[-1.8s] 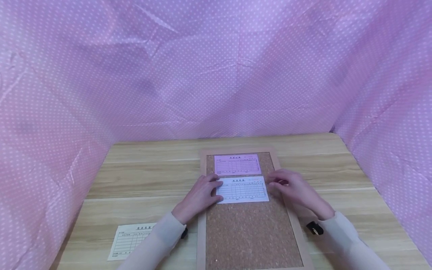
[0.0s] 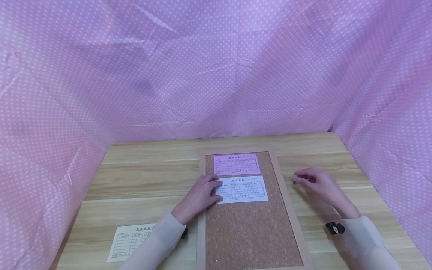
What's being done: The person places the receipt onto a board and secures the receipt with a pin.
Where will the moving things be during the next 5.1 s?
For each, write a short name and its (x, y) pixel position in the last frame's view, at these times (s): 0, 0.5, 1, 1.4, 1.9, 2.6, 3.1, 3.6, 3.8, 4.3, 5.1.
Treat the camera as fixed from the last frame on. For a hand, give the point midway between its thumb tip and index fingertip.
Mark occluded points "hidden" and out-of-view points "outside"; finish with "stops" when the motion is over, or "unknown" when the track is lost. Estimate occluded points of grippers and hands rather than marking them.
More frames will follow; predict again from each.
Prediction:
purple push pin: (295, 182) (295, 182) (295, 182) (294, 182) (293, 182) (294, 183) (295, 184) (292, 185) (292, 184) (289, 183) (279, 181)
right hand: (297, 179) (295, 180) (294, 183) (293, 183) (293, 184) (293, 185) (294, 186) (293, 187) (293, 186) (290, 184) (280, 182)

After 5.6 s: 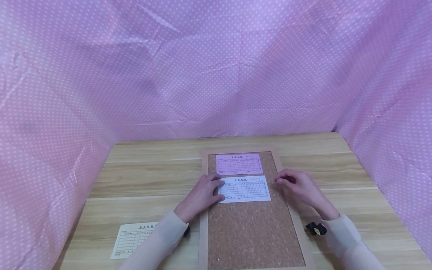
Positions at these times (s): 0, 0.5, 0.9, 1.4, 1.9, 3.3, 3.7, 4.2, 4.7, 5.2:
purple push pin: (276, 181) (273, 179) (270, 177) (266, 176) (261, 176) (250, 177) (246, 178) (244, 178) stops
right hand: (277, 182) (273, 181) (271, 179) (266, 178) (260, 177) (249, 180) (245, 180) (243, 180) stops

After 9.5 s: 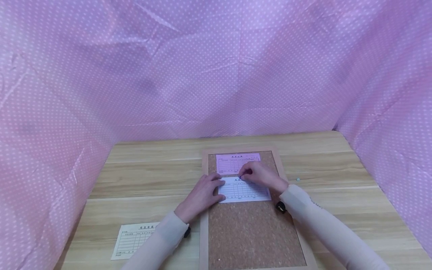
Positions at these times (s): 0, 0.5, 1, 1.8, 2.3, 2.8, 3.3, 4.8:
left hand: (223, 192) (223, 191) (223, 191) (223, 191) (223, 191) (223, 191) (222, 191) (193, 197)
right hand: (240, 179) (240, 179) (241, 179) (241, 179) (241, 179) (242, 180) (250, 177) (278, 195)

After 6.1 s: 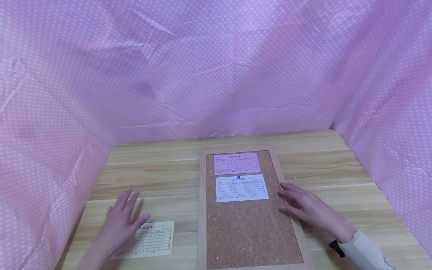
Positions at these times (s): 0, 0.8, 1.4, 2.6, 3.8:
pale yellow receipt: (143, 240) (143, 240) (143, 240) (144, 242) (159, 231)
left hand: (139, 206) (122, 219) (121, 229) (123, 234) (136, 220)

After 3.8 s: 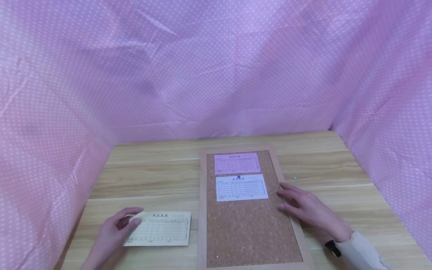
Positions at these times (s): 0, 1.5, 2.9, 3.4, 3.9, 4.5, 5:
pale yellow receipt: (159, 229) (205, 216) (235, 210) (238, 212) (242, 212) (243, 214) (246, 217)
left hand: (137, 218) (183, 206) (213, 201) (216, 202) (216, 208) (218, 210) (220, 213)
right hand: (278, 201) (275, 198) (262, 199) (264, 202) (268, 207) stops

